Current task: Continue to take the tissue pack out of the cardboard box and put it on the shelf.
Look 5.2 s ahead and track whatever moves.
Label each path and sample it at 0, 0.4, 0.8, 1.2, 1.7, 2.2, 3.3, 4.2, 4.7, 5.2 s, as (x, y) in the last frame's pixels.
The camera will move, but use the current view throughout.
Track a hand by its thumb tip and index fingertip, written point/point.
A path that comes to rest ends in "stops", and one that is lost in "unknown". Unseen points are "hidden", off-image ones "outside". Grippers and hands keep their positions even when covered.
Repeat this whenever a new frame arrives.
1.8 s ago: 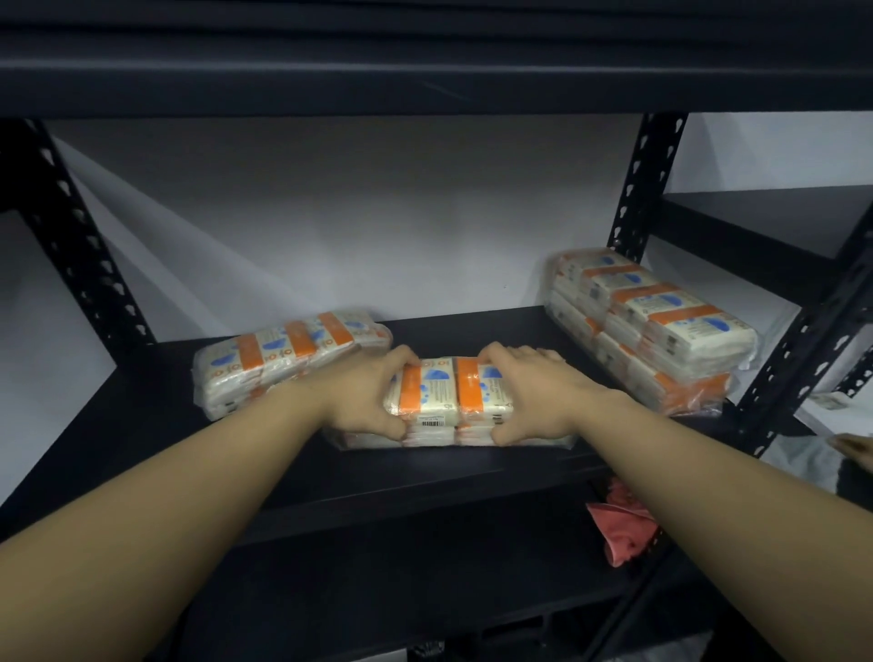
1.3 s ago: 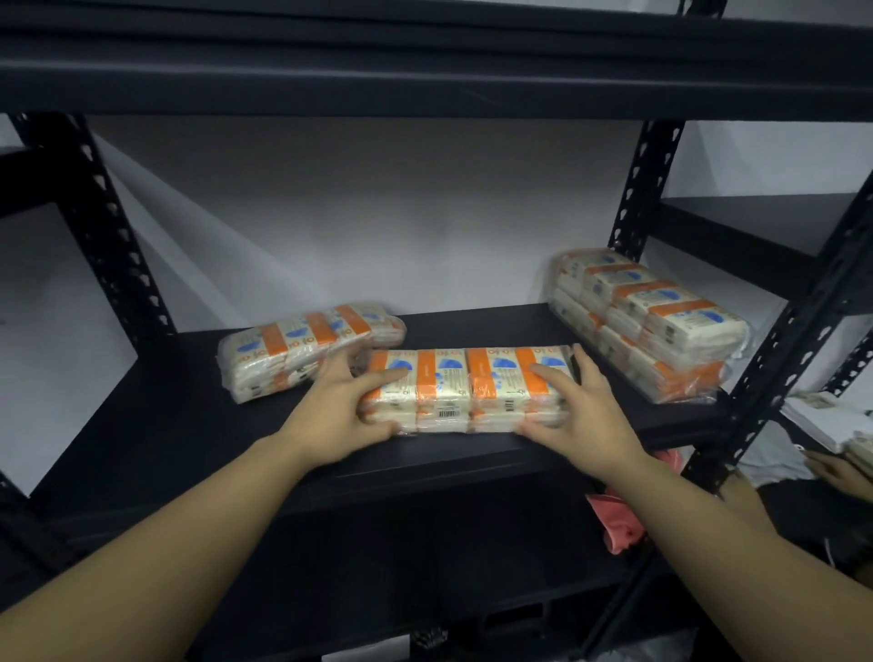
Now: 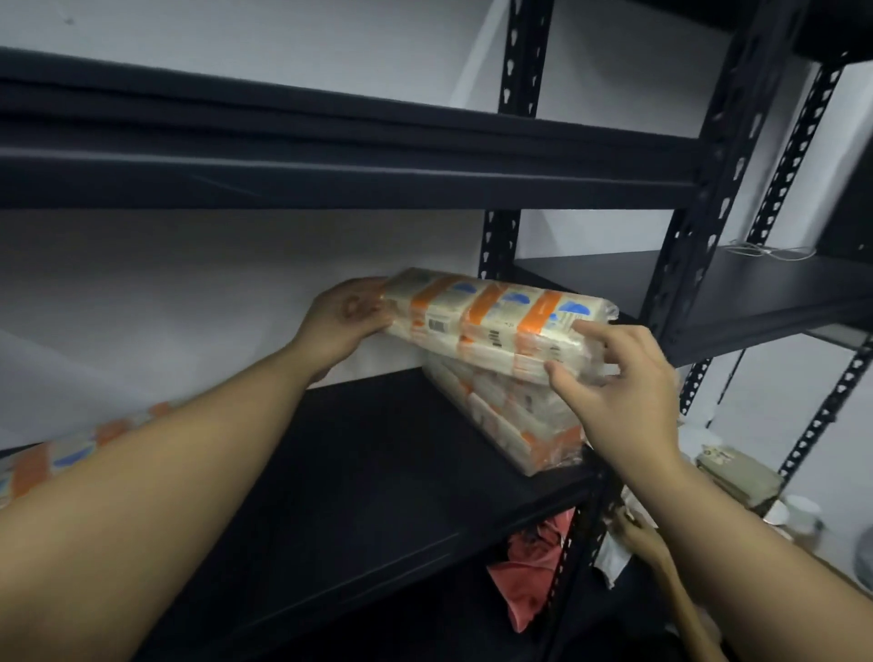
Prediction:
large white and orange tissue pack: (496, 325) (522, 319) (520, 328) (522, 329) stops
rounded orange-striped tissue pack: (75, 450) (75, 450) (75, 450) (75, 450) (75, 450) (126, 452) (317, 459) (404, 338) (514, 273) (513, 286)
left hand: (392, 321)/(388, 286) (442, 299)/(438, 271) (446, 308)/(444, 281) (442, 312)/(430, 283) (372, 381)/(368, 357) (182, 480)/(159, 408) (279, 490)/(242, 422) (344, 344)/(326, 321) (462, 270)/(459, 255) (461, 277)/(461, 261)
right hand: (551, 365)/(574, 327) (550, 373)/(566, 343) (544, 374)/(564, 353) (543, 383)/(575, 350) (465, 437)/(486, 423) (391, 498)/(411, 472) (373, 494)/(393, 446) (444, 389)/(478, 327) (534, 300)/(576, 259) (529, 324)/(572, 287)

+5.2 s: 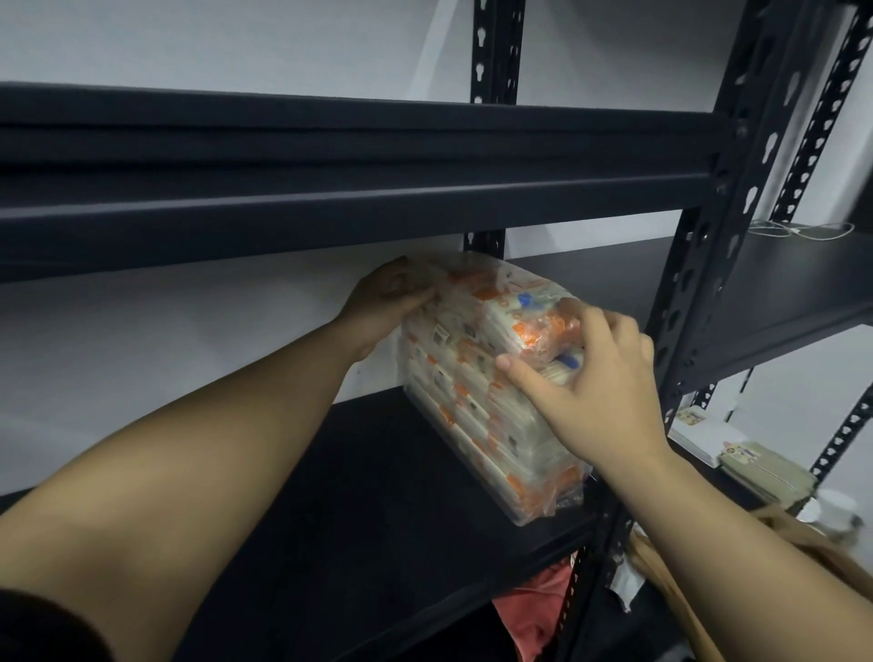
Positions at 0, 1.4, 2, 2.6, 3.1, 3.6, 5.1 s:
left hand: (434, 291)/(434, 273) (396, 619)/(385, 551) (524, 569)/(480, 520) (533, 506)/(514, 487) (505, 486)/(495, 478) (516, 437)/(441, 388) (535, 385)/(474, 303)
right hand: (504, 359)/(559, 305) (533, 586)/(569, 538) (584, 538)/(591, 480) (560, 528)/(561, 462) (543, 527)/(542, 454) (537, 491)/(601, 409) (499, 475)/(570, 383)

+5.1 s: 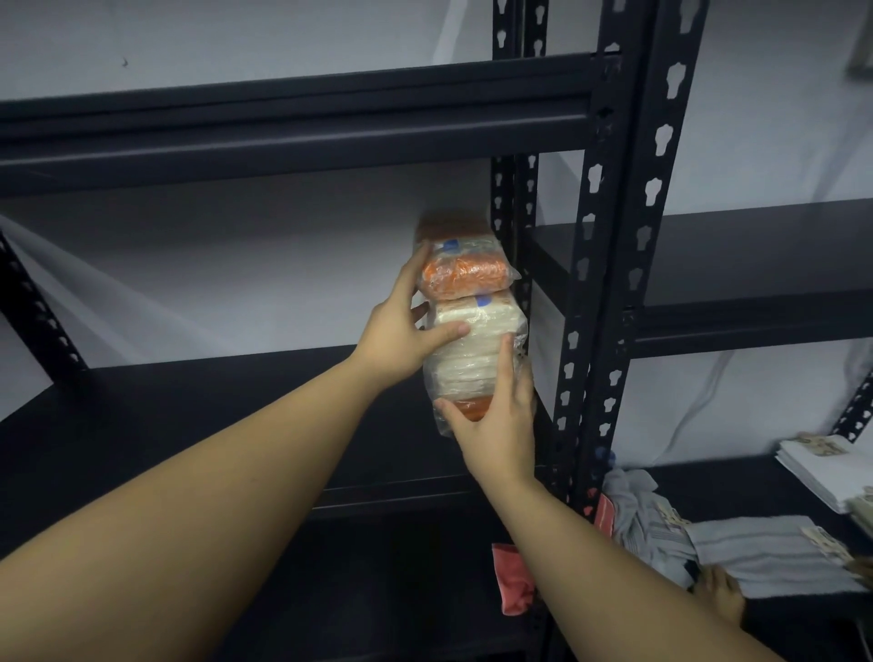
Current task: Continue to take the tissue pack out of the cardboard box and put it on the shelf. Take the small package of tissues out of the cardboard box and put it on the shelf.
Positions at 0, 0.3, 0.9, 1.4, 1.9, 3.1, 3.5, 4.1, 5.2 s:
yellow pocket tissue pack: hidden hidden outside outside outside outside outside outside (57, 538)
left hand: (468, 324)/(428, 249) (451, 356)/(392, 277) (275, 641)/(254, 559) outside outside outside outside outside outside
right hand: (437, 399)/(515, 331) (430, 434)/(509, 361) (345, 619)/(386, 536) outside outside outside outside outside (70, 525)/(133, 418)

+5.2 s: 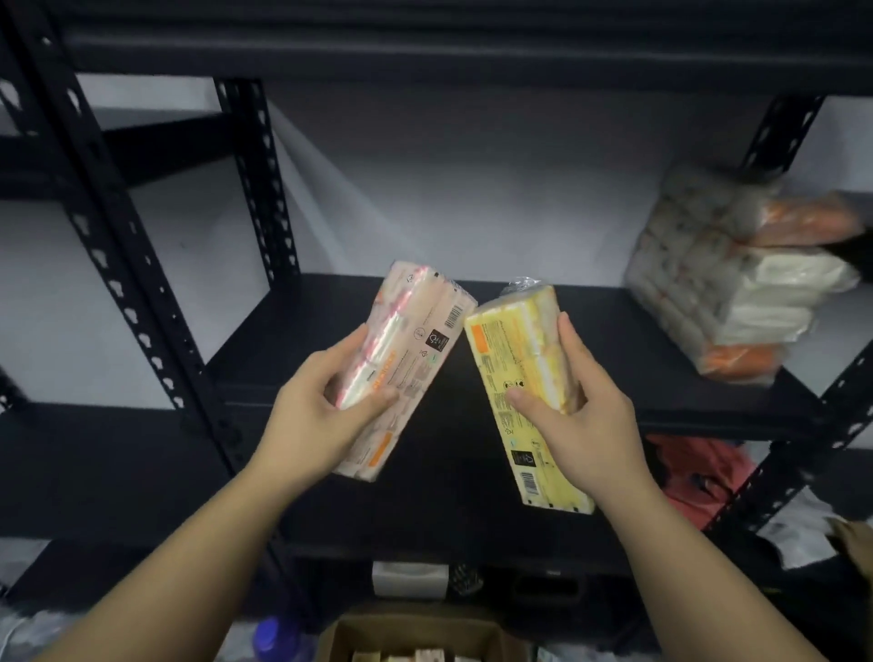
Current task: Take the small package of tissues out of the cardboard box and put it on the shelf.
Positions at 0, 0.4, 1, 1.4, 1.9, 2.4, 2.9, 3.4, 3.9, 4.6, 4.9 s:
pink pocket tissue pack: (400, 369) (425, 329) (403, 337) (401, 340) (403, 305) (412, 320) (419, 314) (423, 285) stops
yellow pocket tissue pack: (529, 399) (557, 347) (543, 364) (540, 362) (559, 319) (560, 325) (557, 324) (544, 292) (537, 280) stops
left hand: (394, 393)/(371, 320) (430, 345)/(410, 287) (410, 348)/(405, 295) (442, 304)/(414, 302) (448, 307)/(418, 288) (463, 339)/(443, 288) (466, 329)/(447, 284) (468, 293)/(447, 261) (462, 286)/(448, 250) (443, 350)/(427, 316) (433, 379)/(418, 347)
right hand: (512, 392)/(568, 310) (536, 346)/(549, 275) (500, 349)/(515, 301) (496, 314)/(522, 329) (512, 314)/(544, 300) (500, 334)/(532, 284) (499, 331)/(528, 295) (492, 298)/(514, 265) (488, 287)/(511, 256) (484, 341)/(509, 320) (490, 378)/(511, 352)

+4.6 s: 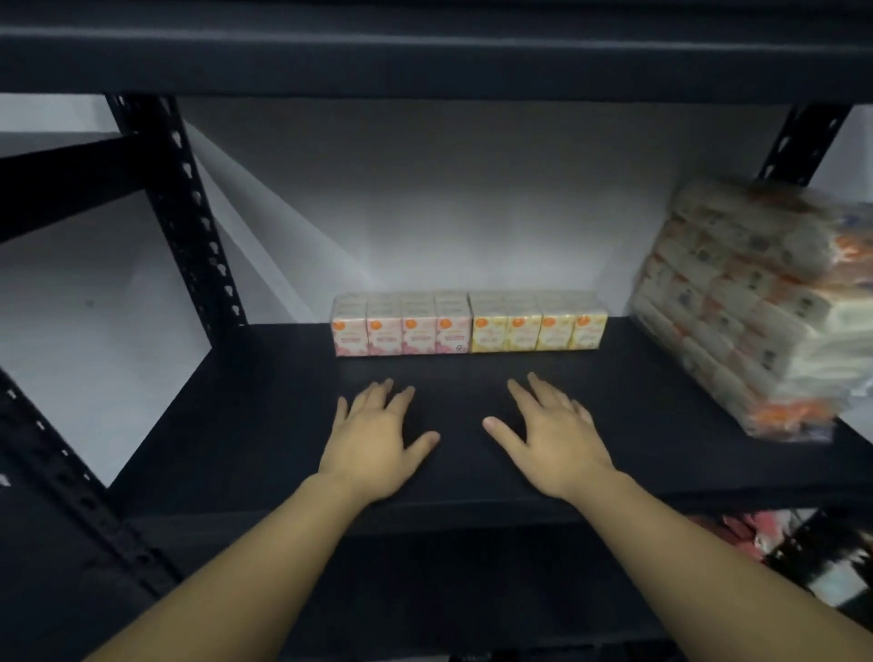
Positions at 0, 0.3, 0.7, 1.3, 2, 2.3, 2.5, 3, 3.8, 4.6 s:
yellow pocket tissue pack: hidden hidden outside outside outside outside outside outside outside (356, 449)
pink pocket tissue pack: hidden hidden outside outside outside outside outside outside outside (559, 430)
left hand: (438, 428)/(411, 379) (429, 478)/(404, 427) outside/(421, 591) outside outside outside outside outside outside (355, 432)/(355, 356)
right hand: (489, 414)/(512, 376) (504, 469)/(521, 421) outside/(546, 584) outside outside outside outside outside outside (551, 424)/(568, 349)

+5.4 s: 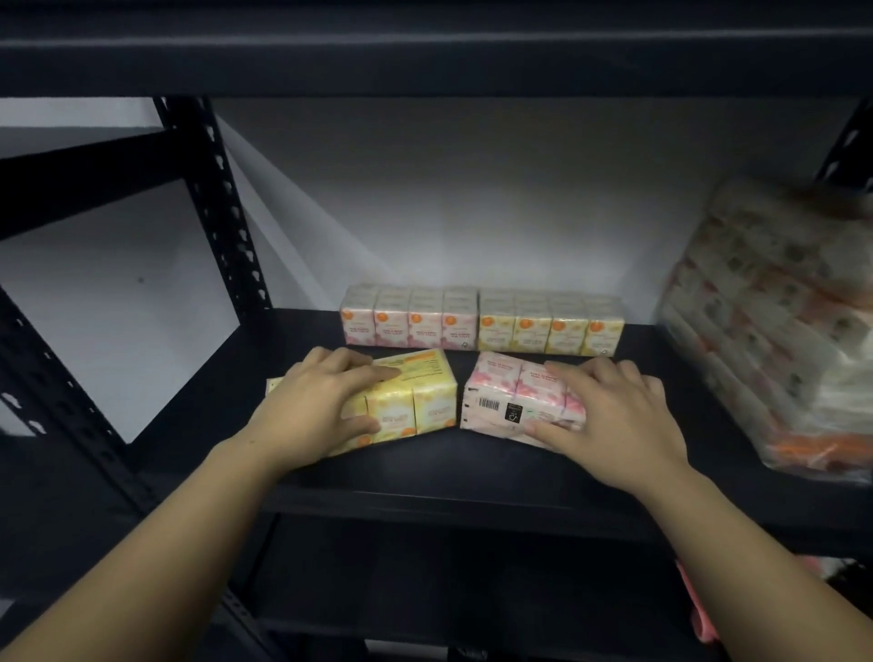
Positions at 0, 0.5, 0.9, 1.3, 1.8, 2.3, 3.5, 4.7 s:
yellow pocket tissue pack: (366, 403) (347, 396) (338, 394) (338, 394) (338, 394) (338, 394) (338, 394) (289, 422)
pink pocket tissue pack: (546, 407) (556, 413) (567, 406) (578, 400) (571, 403) (566, 428) (551, 413) (400, 347)
left hand: (381, 420)/(395, 361) (457, 390)/(444, 347) (506, 391)/(496, 334) (502, 400)/(499, 351) (512, 389)/(510, 353) (529, 416)/(538, 409) (504, 417)/(516, 366) (330, 450)/(334, 368)
right hand: (528, 415)/(548, 361) (580, 389)/(606, 357) (618, 403)/(663, 378) (621, 425)/(660, 403) (617, 398)/(664, 374) (572, 402)/(609, 368) (580, 429)/(598, 371) (386, 358)/(405, 317)

